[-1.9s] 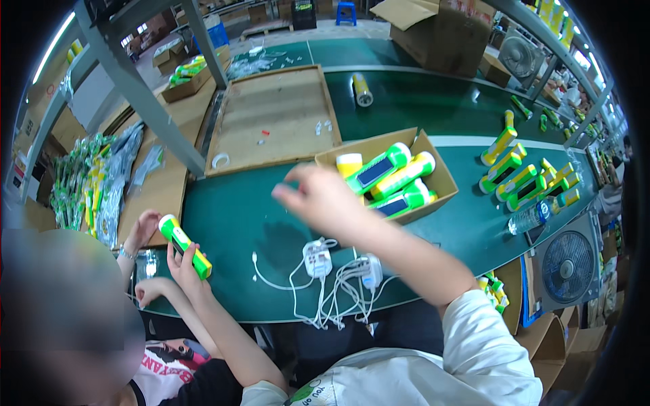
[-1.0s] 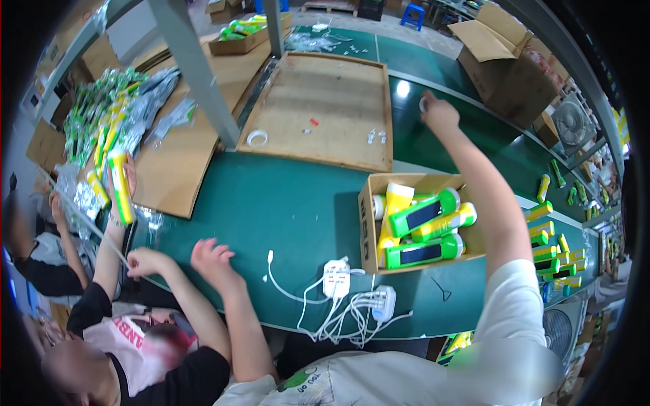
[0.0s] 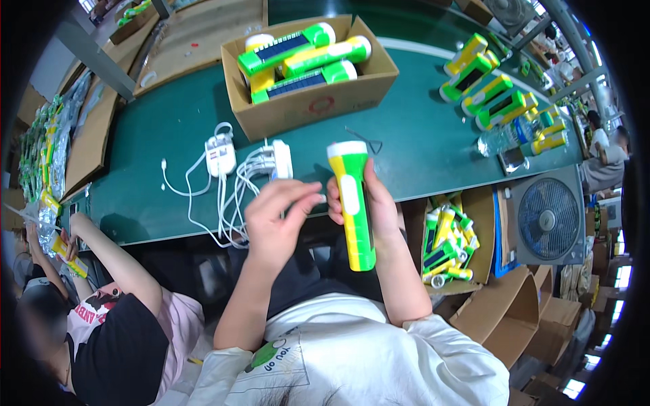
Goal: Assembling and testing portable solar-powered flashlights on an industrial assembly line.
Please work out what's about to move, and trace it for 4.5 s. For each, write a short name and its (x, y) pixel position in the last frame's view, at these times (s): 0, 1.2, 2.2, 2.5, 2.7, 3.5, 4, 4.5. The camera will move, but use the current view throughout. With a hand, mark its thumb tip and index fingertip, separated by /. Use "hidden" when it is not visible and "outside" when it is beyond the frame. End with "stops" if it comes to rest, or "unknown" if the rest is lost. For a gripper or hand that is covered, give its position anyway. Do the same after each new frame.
green and yellow solar flashlight: (353, 206) (338, 218) (363, 218) (370, 219) (453, 154) (504, 46) (467, 125) (451, 256)
white charging cable: (313, 199) (285, 211) (291, 219) (291, 209) (272, 191) (310, 180) stops
left hand: (311, 199)/(312, 187) (306, 212)/(306, 202) (311, 213)/(308, 205) (311, 204)/(308, 200) (292, 191)/(289, 186) (340, 213)/(348, 196) (417, 204)/(368, 146) (382, 244)/(328, 204)
right hand: (378, 158)/(336, 170) (345, 188)/(337, 166) (335, 211)/(336, 171) (342, 200)/(352, 163) (457, 128)/(446, 110) (506, 29)/(489, 28) (496, 123)/(471, 76) (479, 276)/(499, 202)

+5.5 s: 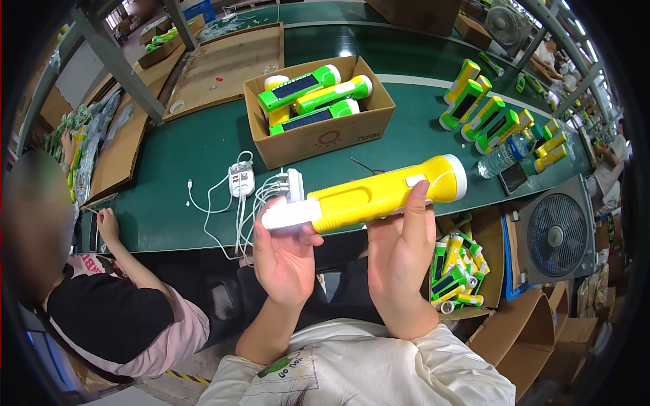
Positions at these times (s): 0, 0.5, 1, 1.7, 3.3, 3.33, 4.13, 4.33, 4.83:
green and yellow solar flashlight: (378, 196) (379, 207) (374, 201) (331, 206) (298, 233) (298, 233) (292, 228) stops
thin metal screwdriver with triangular loop handle: (365, 166) (365, 166) (365, 166) (365, 166) (349, 280) (348, 281) (343, 282) stops
left hand: (248, 224)/(275, 197) (256, 218)/(282, 196) (355, 230)/(358, 229) (315, 219)/(354, 218) (291, 234)/(325, 226) (291, 234)/(325, 226) (293, 234)/(310, 220) (286, 234)/(314, 226) (287, 239)/(315, 226)
right hand: (437, 189)/(409, 172) (399, 202)/(407, 184) (377, 190)/(371, 191) (353, 206)/(356, 173) (366, 273)/(374, 270) (367, 274)/(374, 271) (353, 282)/(349, 270) (356, 290)/(355, 259) (363, 268)/(351, 282)

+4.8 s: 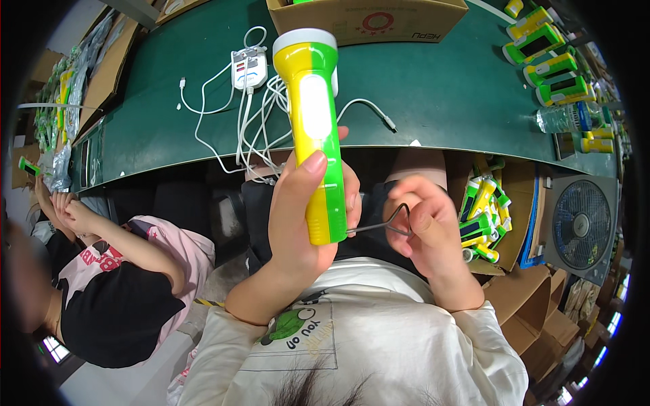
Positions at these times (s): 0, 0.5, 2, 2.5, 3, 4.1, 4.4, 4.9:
green and yellow solar flashlight: (316, 137) (316, 136) (371, 269) (366, 261) (343, 249) (367, 252) (383, 205) (361, 242)
thin metal screwdriver with triangular loop handle: (383, 225) (386, 230) (439, 219) (439, 215) (487, 183) (434, 227) (424, 215) (431, 207)
left hand: (309, 146)/(351, 131) (310, 149)/(351, 130) (407, 276)/(393, 134) (396, 266)/(405, 171) (378, 246)/(354, 155) (345, 206)/(397, 195) (380, 232)/(408, 194) (360, 156)/(396, 175)
right hand: (415, 203)/(392, 218) (421, 201)/(415, 238) (436, 244)/(457, 221) (455, 229)/(455, 216) (512, 209)/(498, 198) (441, 222)/(457, 213) (448, 198)/(445, 221) (449, 239)/(447, 207)

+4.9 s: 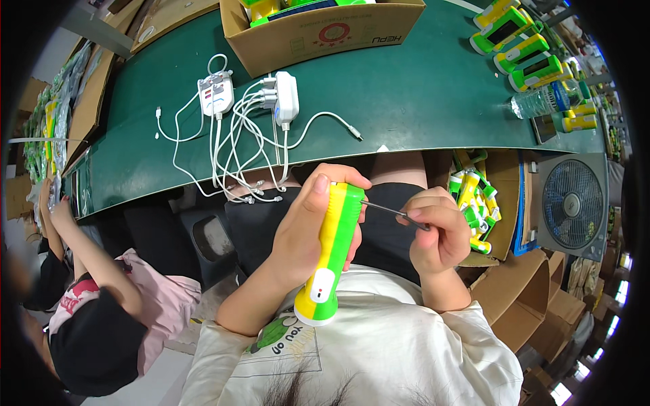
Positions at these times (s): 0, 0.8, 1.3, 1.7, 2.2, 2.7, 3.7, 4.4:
green and yellow solar flashlight: (331, 254) (308, 218) (374, 242) (361, 240) (337, 228) (333, 210) (417, 81) (437, 112)
thin metal screwdriver with triangular loop handle: (398, 213) (430, 181) (406, 160) (474, 118) (439, 128) (420, 86) stops
left hand: (320, 172)/(362, 185) (238, 199)/(233, 144) (335, 276)/(333, 216) (362, 229)/(395, 222) (299, 179)/(375, 187) (285, 168)/(369, 172) (458, 97)/(469, 39) (477, 116)/(470, 85)
right hand: (417, 243)/(415, 211) (455, 208)/(444, 173) (439, 161)/(426, 136) (490, 150)/(478, 124) (453, 146)/(449, 133) (431, 87)/(442, 72) (384, 124)/(381, 87) (392, 143)/(413, 112)

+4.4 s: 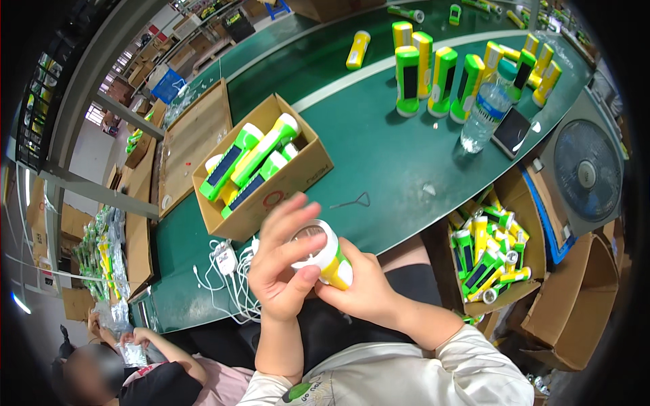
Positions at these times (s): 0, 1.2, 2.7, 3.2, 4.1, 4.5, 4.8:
green and yellow solar flashlight: (325, 256) (297, 305) (253, 339) (240, 317) (143, 249) (146, 260) (139, 277)
green and yellow solar flashlight: (357, 50) (357, 50) (357, 50) (357, 50) (357, 50) (347, 58) (295, 53)
left hand: (322, 267)/(321, 238) (257, 316)/(282, 288) (256, 264)/(271, 265) (296, 318)/(274, 268) (141, 271)/(147, 270) (138, 279)/(147, 279) (134, 309)/(132, 305)
right hand: (318, 279)/(328, 250) (300, 333)/(301, 300) (292, 352)/(281, 333) (315, 283)/(290, 281) (338, 80)/(349, 73) (333, 69)/(358, 59) (292, 68)/(304, 57)

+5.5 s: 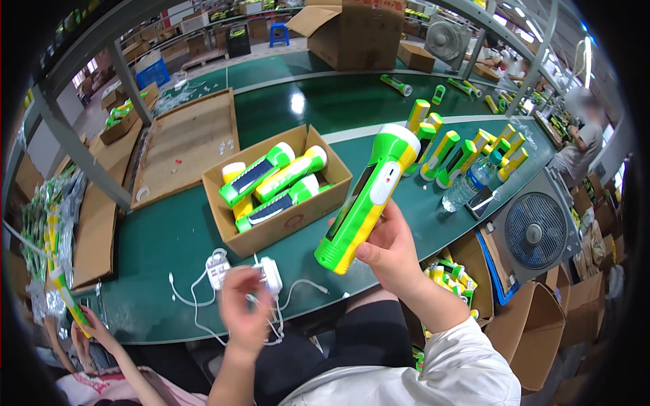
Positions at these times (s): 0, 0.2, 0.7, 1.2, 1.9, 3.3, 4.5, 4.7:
green and yellow solar flashlight: (368, 200) (372, 248) (408, 259) (468, 211) (479, 123) (377, 291) (344, 325) (341, 333)
left hand: (269, 289)/(250, 270) (349, 303)/(325, 274) (378, 338)/(373, 326) (381, 339)/(384, 336) (395, 341)/(397, 337) (315, 332)/(326, 324) (359, 349)/(337, 327) (344, 347)/(319, 309)
right hand: (362, 249)/(360, 190) (370, 283)/(363, 226) (412, 227)/(385, 230) (462, 181)/(440, 184) (468, 98)/(454, 109) (412, 250)/(400, 232) (378, 296)/(339, 284) (376, 297)/(333, 291)

